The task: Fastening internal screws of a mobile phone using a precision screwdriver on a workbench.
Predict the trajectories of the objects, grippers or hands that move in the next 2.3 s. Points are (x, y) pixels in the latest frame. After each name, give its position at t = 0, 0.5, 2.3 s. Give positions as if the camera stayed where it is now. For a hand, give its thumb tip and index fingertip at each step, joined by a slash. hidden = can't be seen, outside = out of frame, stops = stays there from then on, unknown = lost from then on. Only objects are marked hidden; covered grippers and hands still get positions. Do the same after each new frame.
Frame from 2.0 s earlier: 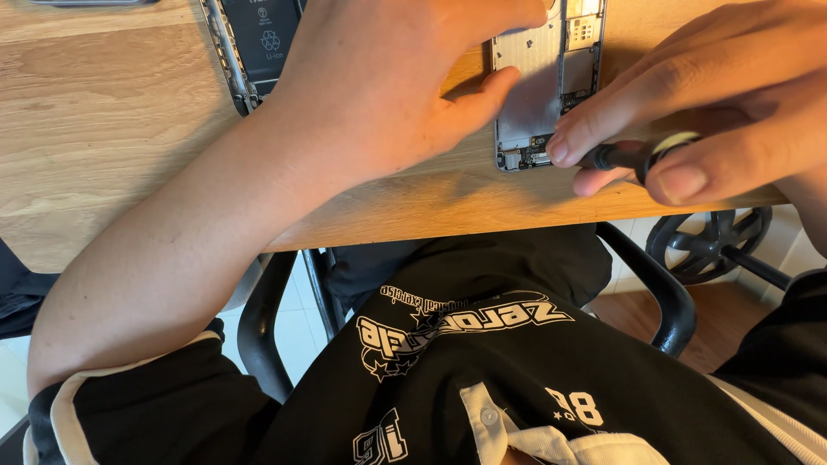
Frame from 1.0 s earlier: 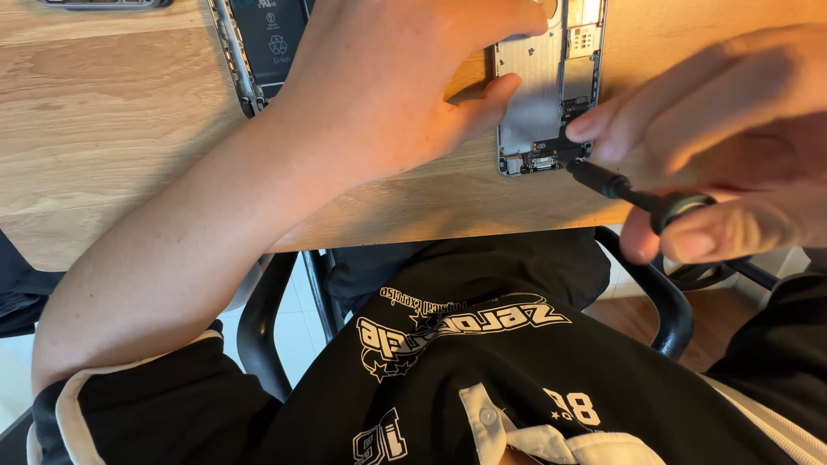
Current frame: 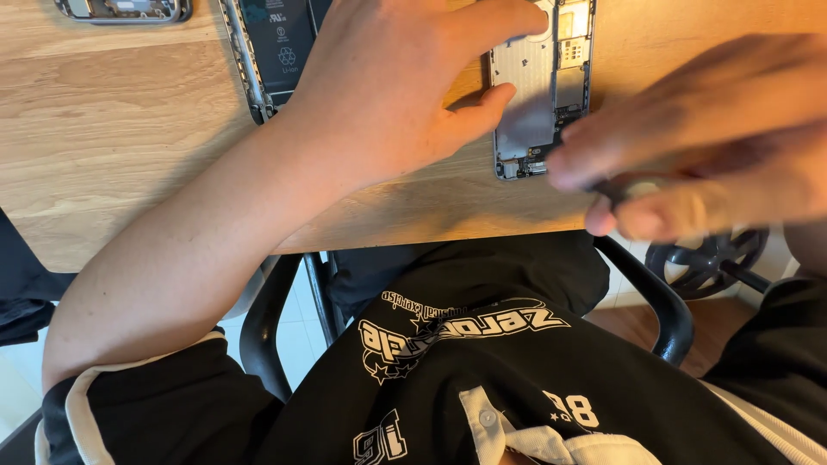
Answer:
black precision screwdriver: (610, 189) (607, 25) (619, 3)
left hand: (510, 78)/(531, 22) (462, 56)/outside (540, 78)/(529, 75)
right hand: (647, 243)/(588, 206) (577, 37)/(575, 67) outside/(618, 9)

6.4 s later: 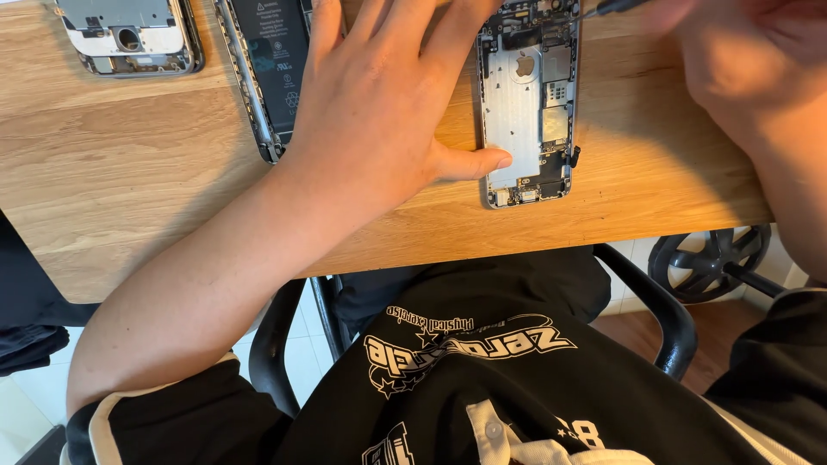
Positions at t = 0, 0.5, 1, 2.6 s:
black precision screwdriver: (623, 4) (626, 16) (631, 35) (642, 45)
left hand: (510, 167)/outside (512, 166)/outside (511, 178)/(507, 19) (529, 122)/(528, 117)

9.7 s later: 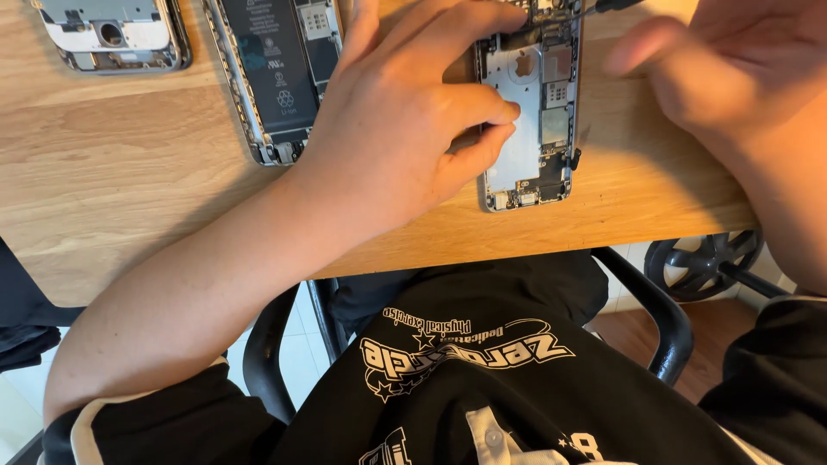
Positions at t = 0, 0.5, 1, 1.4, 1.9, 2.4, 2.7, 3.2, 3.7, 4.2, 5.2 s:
black precision screwdriver: hidden hidden hidden (634, 22) (654, 123) (628, 133) (626, 145) (637, 148) (623, 171) (643, 186) (649, 166)
left hand: (504, 111)/(500, 132) (509, 104)/(501, 128) (508, 105)/(497, 125) (506, 103)/(497, 124) (500, 114)/(481, 125) (514, 122)/(479, 126) (515, 120)/(478, 122) (503, 114)/(477, 117) (485, 105)/(468, 120) (493, 99)/(463, 130) (508, 110)/(492, 109)

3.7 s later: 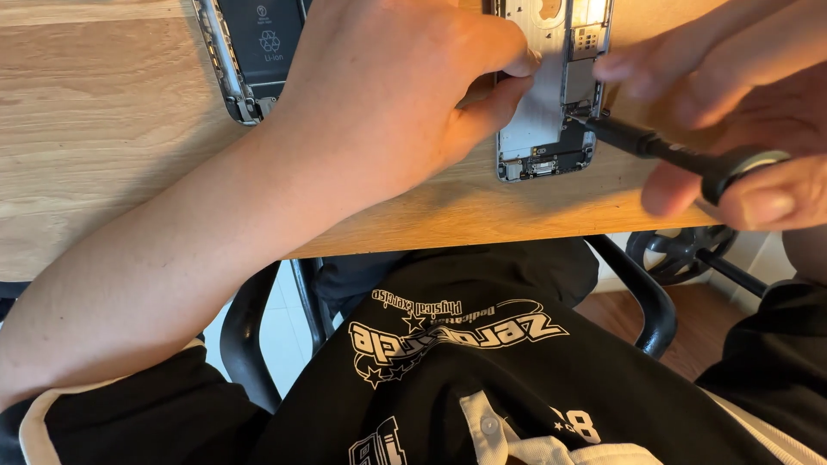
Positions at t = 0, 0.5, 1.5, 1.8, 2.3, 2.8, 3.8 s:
black precision screwdriver: (665, 151) (685, 170) (693, 147) (648, 102) (660, 72) (758, 48) (730, 56)
left hand: (512, 65)/(489, 83) (522, 58)/(484, 94) (539, 73)/(520, 70) (539, 79)/(526, 78) (533, 65)/(509, 73) (574, 108)/(565, 101) (581, 106)/(578, 100)
right hand: (713, 225)/(649, 132) (732, 244)/(625, 153) (743, 202)/(628, 138) (703, 115)/(586, 99) (618, 92)/(597, 92) (690, 112)/(669, 47) (663, 129)/(638, 64)

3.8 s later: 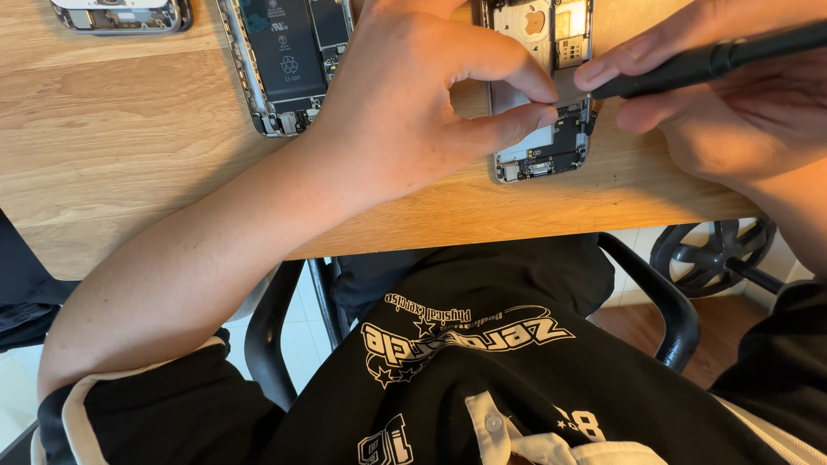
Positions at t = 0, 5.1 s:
black precision screwdriver: (708, 62) (592, 185)
left hand: (555, 111)/(551, 106) (506, 179)/(537, 8)
right hand: (654, 132)/(622, 74) (642, 245)/(595, 210)

